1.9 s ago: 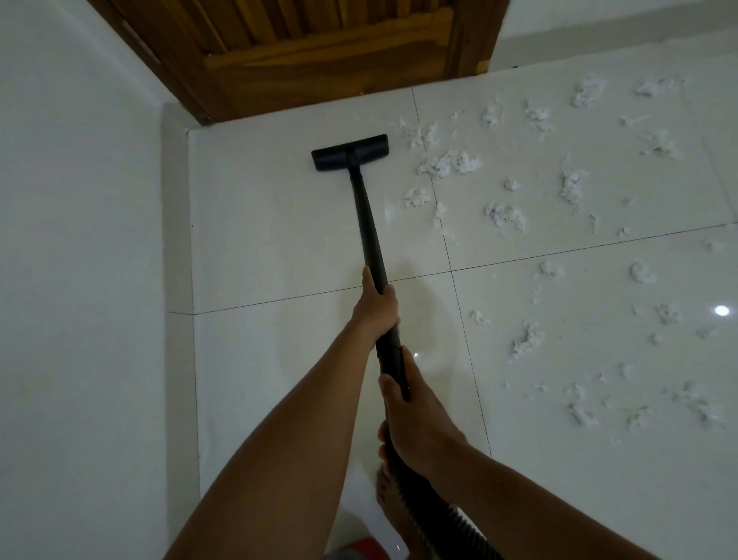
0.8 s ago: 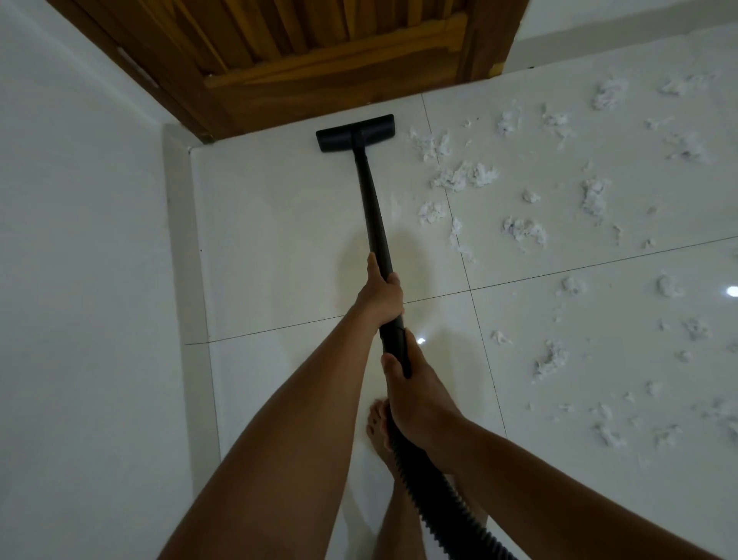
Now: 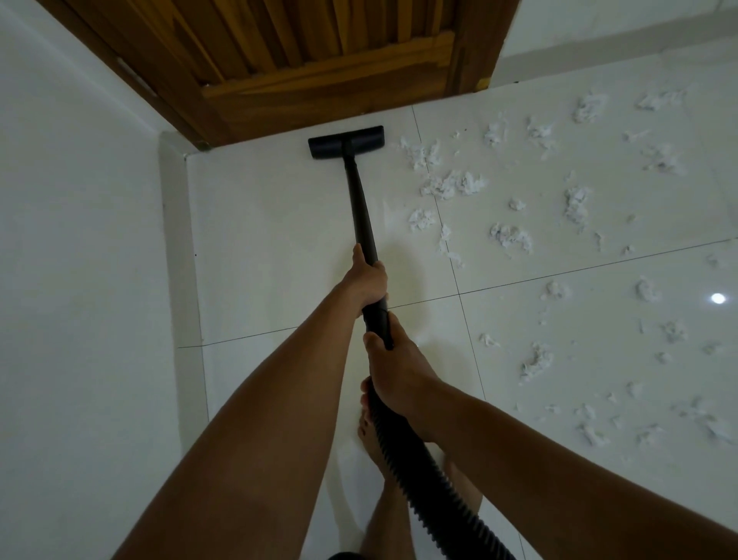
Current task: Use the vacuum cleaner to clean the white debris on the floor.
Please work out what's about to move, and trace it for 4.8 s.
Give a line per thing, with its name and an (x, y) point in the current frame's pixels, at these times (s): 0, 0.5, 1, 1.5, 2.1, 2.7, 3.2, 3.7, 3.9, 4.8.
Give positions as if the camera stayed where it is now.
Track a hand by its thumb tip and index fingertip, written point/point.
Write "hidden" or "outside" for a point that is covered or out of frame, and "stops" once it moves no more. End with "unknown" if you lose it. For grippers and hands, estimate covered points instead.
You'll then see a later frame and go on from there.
black vacuum wand with floor nozzle and hose: (363, 231) (378, 266) (392, 271) (377, 245) (365, 215) (398, 292) (429, 422) outside outside outside
left hand: (377, 265)/(356, 244) (392, 303)/(368, 276) (406, 307)/(379, 280) (393, 283)/(369, 258) (380, 249)/(357, 229) (411, 321)/(382, 297) (441, 444)/(407, 406) outside/(436, 537) outside outside
right hand: (370, 334)/(376, 308) (397, 382)/(398, 350) (413, 390)/(412, 354) (398, 354)/(399, 325) (375, 313)/(380, 291) (427, 414)/(425, 376) outside/(461, 542) outside outside outside

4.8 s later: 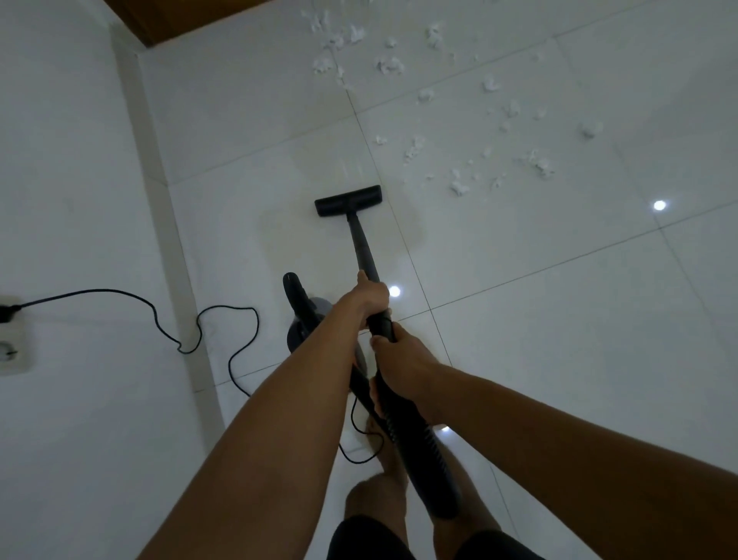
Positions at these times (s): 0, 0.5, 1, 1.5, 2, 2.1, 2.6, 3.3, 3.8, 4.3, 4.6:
black vacuum wand with floor nozzle and hose: (366, 261) (395, 264) (450, 278) (455, 260) (437, 231) (435, 226) (429, 197) (423, 167) (414, 138) (409, 121) (416, 105)
left hand: (380, 291)/(358, 270) (407, 296)/(386, 267) (463, 310)/(433, 284) (467, 290)/(436, 269) (449, 265)/(419, 244) (448, 261)/(419, 240) (443, 231)/(416, 214) (437, 199)/(412, 186) (426, 166)/(404, 159) (424, 154)/(401, 147) (432, 142)/(406, 134)
right hand: (377, 341)/(370, 331) (408, 352)/(400, 336) (487, 359)/(473, 344) (493, 339)/(479, 326) (467, 306)/(456, 296) (464, 299)/(454, 288) (459, 264)/(450, 252) (450, 228)/(441, 223) (435, 197)/(435, 188) (431, 177)/(429, 171) (443, 156)/(438, 153)

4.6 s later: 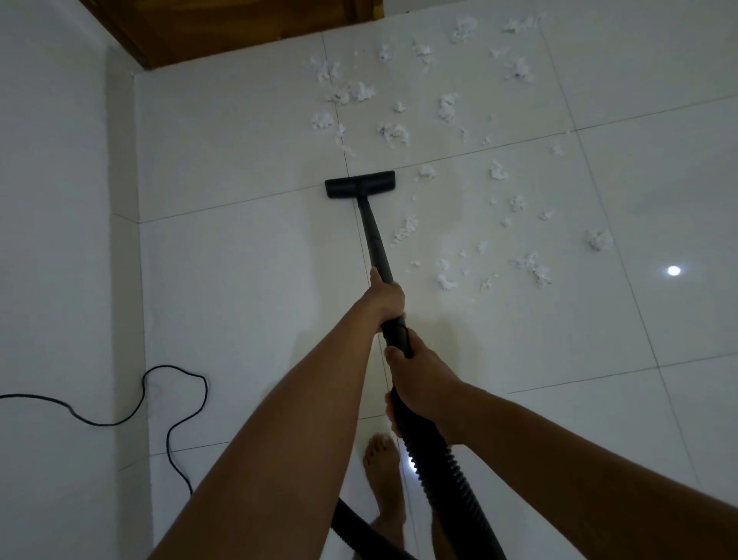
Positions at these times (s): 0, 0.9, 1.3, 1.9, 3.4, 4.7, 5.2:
black vacuum wand with floor nozzle and hose: (378, 255) (344, 169) (323, 129) (318, 109) (313, 74) (309, 32) (308, 34)
left hand: (394, 291)/(371, 267) (363, 203)/(346, 191) (341, 166)/(325, 158) (333, 146)/(319, 138) (329, 111)/(315, 106) (324, 70)/(311, 65) (324, 73)/(312, 70)
right hand: (388, 349)/(389, 329) (354, 236)/(358, 225) (326, 188)/(331, 183) (313, 167)/(318, 164) (309, 122)/(313, 122) (307, 77)/(308, 77) (307, 77)/(309, 77)

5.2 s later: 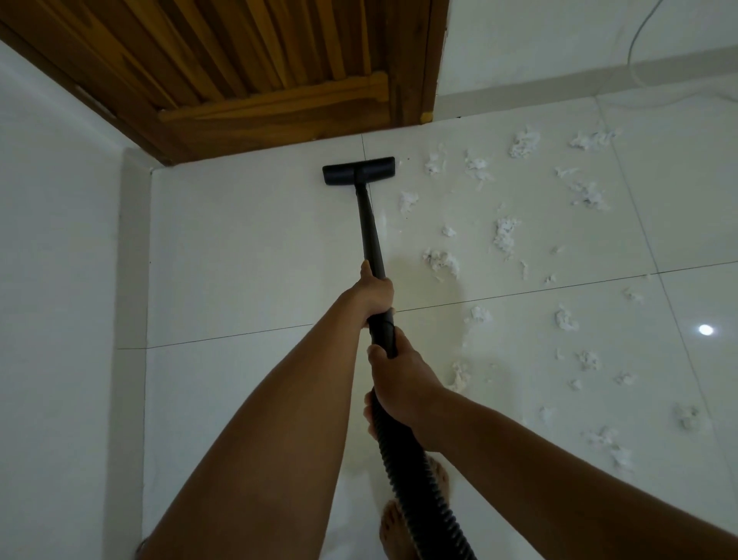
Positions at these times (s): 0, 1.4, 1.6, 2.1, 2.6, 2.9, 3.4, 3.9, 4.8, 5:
black vacuum wand with floor nozzle and hose: (372, 249) outside outside outside outside outside outside outside outside outside
left hand: (386, 282)/(367, 261) outside/(388, 515) outside outside outside outside outside outside outside outside
right hand: (377, 348)/(375, 329) outside outside outside outside outside outside outside outside outside

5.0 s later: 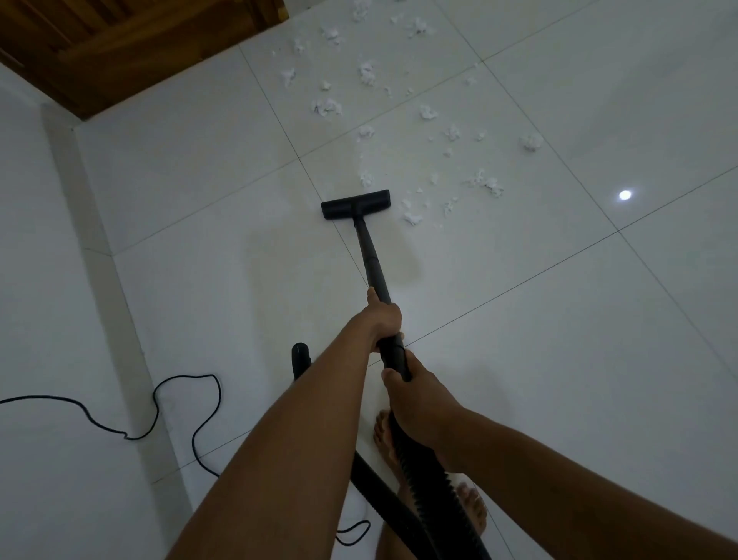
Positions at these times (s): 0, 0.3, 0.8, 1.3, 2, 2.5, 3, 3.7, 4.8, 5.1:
black vacuum wand with floor nozzle and hose: (375, 276) (370, 256) (363, 234) (376, 243) (393, 196) (412, 179) (408, 154) (401, 121) (427, 118) (421, 107)
left hand: (392, 313)/(369, 286) (387, 292)/(365, 270) (381, 268)/(361, 249) (394, 281)/(371, 258) (411, 234)/(386, 218) (428, 222)/(404, 205) (422, 195)/(399, 183) (417, 164)/(392, 151) (439, 167)/(419, 162) (431, 153)/(409, 148)
right hand: (388, 366)/(390, 347) (379, 343)/(382, 326) (370, 315)/(373, 301) (383, 322)/(385, 309) (410, 265)/(407, 257) (436, 234)/(430, 228) (434, 205)/(429, 202) (428, 165)/(422, 165) (453, 163)/(440, 173) (441, 149)/(430, 154)

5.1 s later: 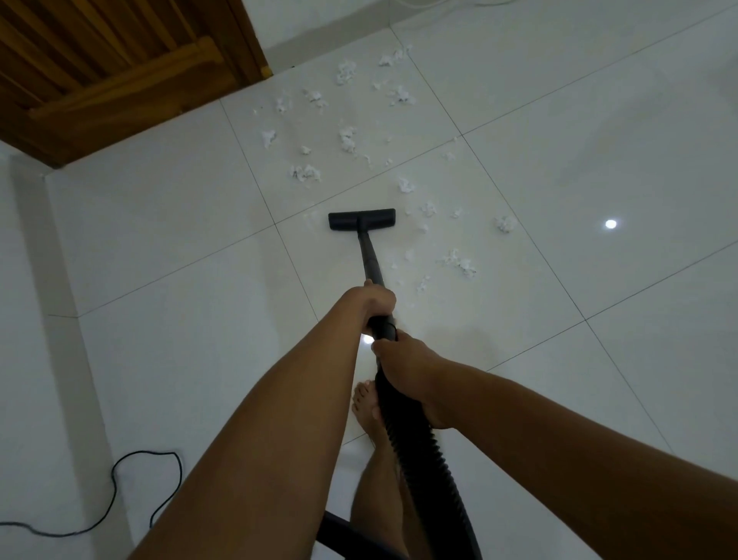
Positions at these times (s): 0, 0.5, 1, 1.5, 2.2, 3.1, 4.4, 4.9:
black vacuum wand with floor nozzle and hose: (372, 272) (345, 269) (323, 246) (309, 221) (312, 233) (303, 193) (273, 124) (257, 104)
left hand: (386, 304)/(368, 284) (363, 301)/(346, 283) (344, 279)/(325, 261) (330, 250)/(310, 239) (334, 259)/(314, 248) (324, 221)/(305, 212) (296, 155)/(280, 151) (281, 136)/(266, 132)
right hand: (380, 357)/(372, 348) (359, 350)/(352, 341) (341, 317)/(336, 298) (326, 287)/(323, 272) (333, 301)/(333, 284) (321, 251)/(322, 241) (287, 167)/(291, 154) (268, 146)/(274, 134)

